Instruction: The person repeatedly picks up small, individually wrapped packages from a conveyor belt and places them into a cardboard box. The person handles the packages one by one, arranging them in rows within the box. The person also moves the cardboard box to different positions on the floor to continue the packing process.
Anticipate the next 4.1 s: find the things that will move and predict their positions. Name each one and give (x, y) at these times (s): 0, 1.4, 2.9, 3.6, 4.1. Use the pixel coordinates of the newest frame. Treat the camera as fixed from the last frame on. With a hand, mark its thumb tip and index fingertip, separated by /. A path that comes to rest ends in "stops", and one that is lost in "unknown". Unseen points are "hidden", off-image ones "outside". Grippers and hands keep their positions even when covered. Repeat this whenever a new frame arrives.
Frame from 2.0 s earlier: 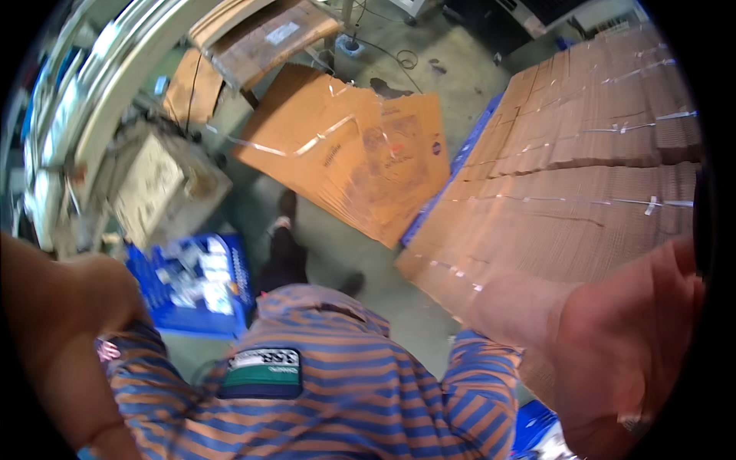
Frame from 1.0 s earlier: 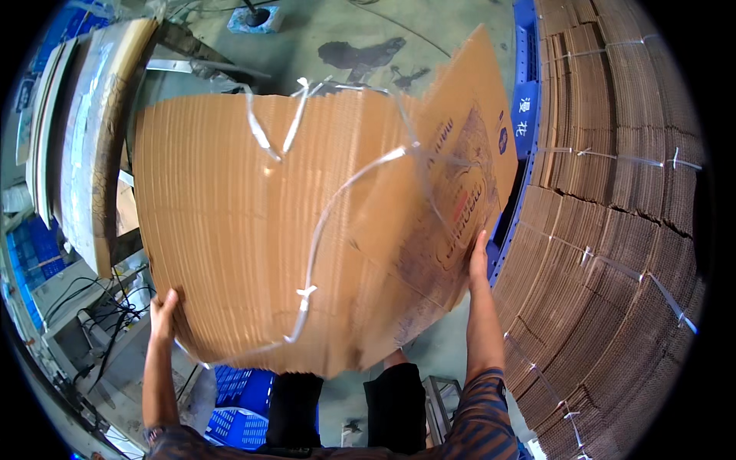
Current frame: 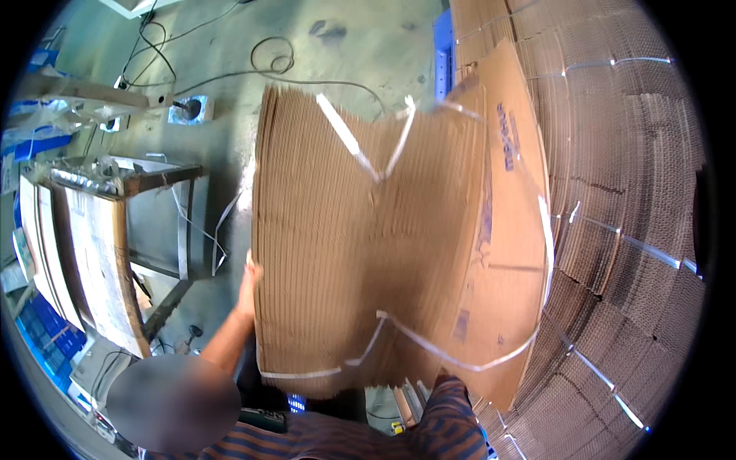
bundle of flattened cardboard boxes: (389, 242) (427, 165) hidden hidden hidden
left hand: (245, 261)/(272, 252) (149, 324)/(154, 313) unknown
right hand: (452, 323)/(438, 325) (330, 199)/(355, 154) unknown

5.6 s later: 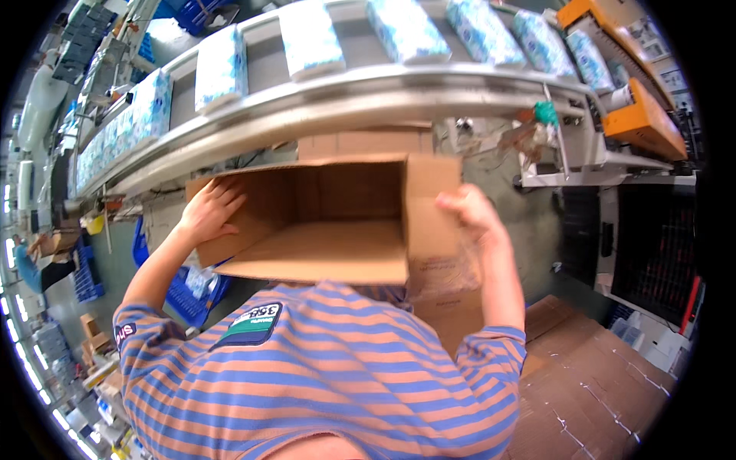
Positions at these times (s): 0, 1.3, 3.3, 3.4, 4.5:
brown Manhua cardboard box: (328, 221) (459, 180) stops
row of five blue tissue packs: hidden (494, 31) (515, 175) stops
row of five blue tissue packs: hidden hidden (451, 35) (454, 31) (501, 50)
left hand: (237, 229)/(243, 193) (462, 43)/(424, 17) (473, 46)/(439, 24) (478, 46)/(442, 24) (445, 45)/(412, 16)
right hand: (437, 200)/(428, 192) (524, 45)/(543, 38) (493, 50)/(505, 36) (496, 52)/(503, 37) (601, 81)/(607, 80)

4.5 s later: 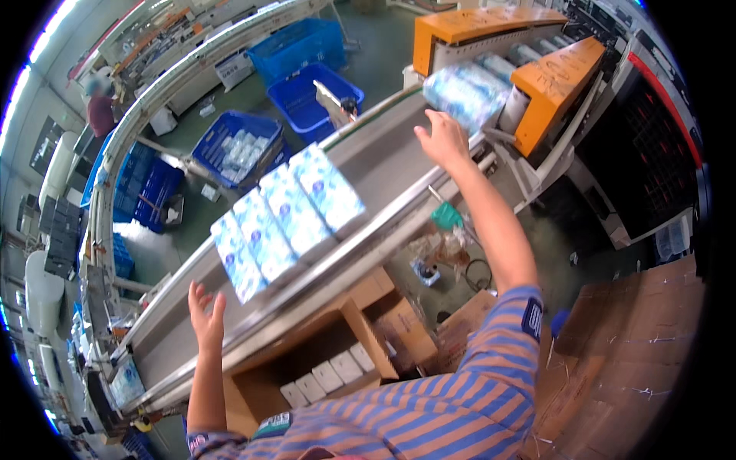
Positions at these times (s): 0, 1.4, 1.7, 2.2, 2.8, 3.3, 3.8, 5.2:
row of five blue tissue packs: (287, 221) (243, 243) (231, 255) (262, 230) (306, 332) (376, 337) (378, 319) (388, 295)
blue floral tissue pack: (463, 94) (585, 10) (167, 90) hidden hidden hidden hidden hidden
left hand: (218, 298)/(192, 284) (208, 274)/(183, 269) (197, 291)/(178, 285) (216, 276)/(188, 264) (224, 410)/(170, 353) (364, 382)/(325, 343) (378, 361)/(349, 326) (343, 176)/(298, 161)
right hand: (417, 124)/(427, 110) (599, 16)/outside (313, 155)/(319, 109) (312, 218)/(327, 172) (408, 303)/(411, 155) (426, 348)/(411, 305) (407, 343)/(403, 303) (407, 139)/(426, 108)

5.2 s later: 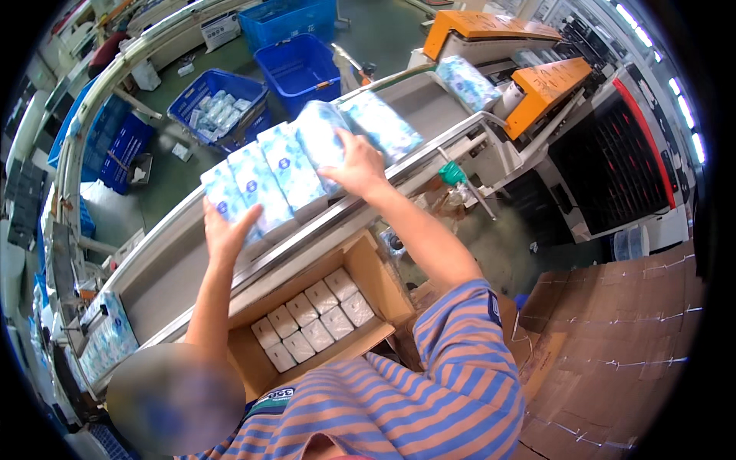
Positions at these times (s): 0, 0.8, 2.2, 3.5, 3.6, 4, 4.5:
row of five blue tissue packs: (279, 170) (242, 193) (323, 342) stops
row of five blue tissue packs: hidden hidden hidden (257, 187) (259, 198) (275, 191) (267, 191)
left hand: (256, 207)/(220, 189) (177, 240)/(164, 227) (303, 245)/(219, 185) (231, 209)/(216, 199) (241, 206)/(209, 199) (266, 212)/(232, 195) (236, 219)/(210, 208)
right hand: (316, 171)/(342, 135) (286, 176)/(317, 95) (351, 207)/(380, 136) (275, 211)/(273, 184) (274, 198)/(278, 181) (306, 176)/(336, 151) (306, 167)/(338, 141)

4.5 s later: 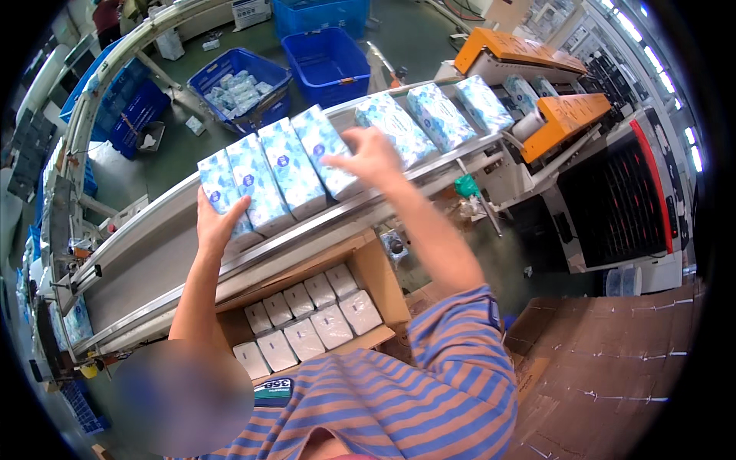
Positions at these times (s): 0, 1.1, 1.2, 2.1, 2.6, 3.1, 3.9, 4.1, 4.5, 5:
brown Manhua cardboard box: (306, 313) (306, 313) (306, 313) (306, 313) (306, 313) (306, 313) (357, 277) (341, 302) (352, 307) (334, 314)
row of five blue tissue packs: (279, 175) (311, 319) (310, 311) (309, 307) (341, 269) (340, 271) (340, 271) hidden hidden hidden
blue floral tissue pack: hidden hidden hidden hidden hidden hidden (529, 111) (529, 111) (529, 111) (468, 110)
left hand: (247, 197)/(220, 181) (290, 365)/(259, 325) (285, 342)/(260, 304) (309, 335)/(291, 299) (333, 333)/(315, 287) (311, 316)/(301, 280) (339, 313)/(315, 276) (305, 324)/(287, 297) (294, 304)/(285, 292) (276, 308)/(276, 306)
right hand: (327, 156)/(361, 137) (356, 345)/(359, 270) (350, 310)/(348, 239) (353, 316)/(341, 286) (415, 268)/(388, 244) (463, 173)/(467, 154) (398, 248)/(414, 222) (391, 269)/(412, 248) (434, 237)/(445, 210) (459, 143)/(488, 99)

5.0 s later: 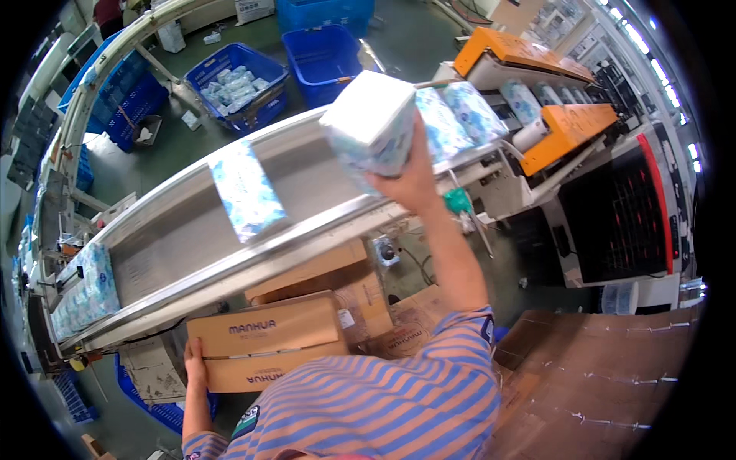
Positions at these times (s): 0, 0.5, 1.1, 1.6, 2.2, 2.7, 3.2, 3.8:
brown Manhua cardboard box: (267, 343) (312, 314) (403, 289) (442, 277) outside outside outside hidden
blue floral tissue pack: (370, 124) outside hidden hidden hidden hidden hidden hidden
left hand: (194, 340)/(200, 336) (239, 318)/(233, 310) (355, 287)/(323, 295) (378, 324)/(379, 321) outside outside outside outside
right hand: (369, 171)/(414, 102) (400, 89)/(461, 60) (459, 225)/(465, 220) (479, 190)/(472, 196) outside outside outside (425, 412)/(431, 401)

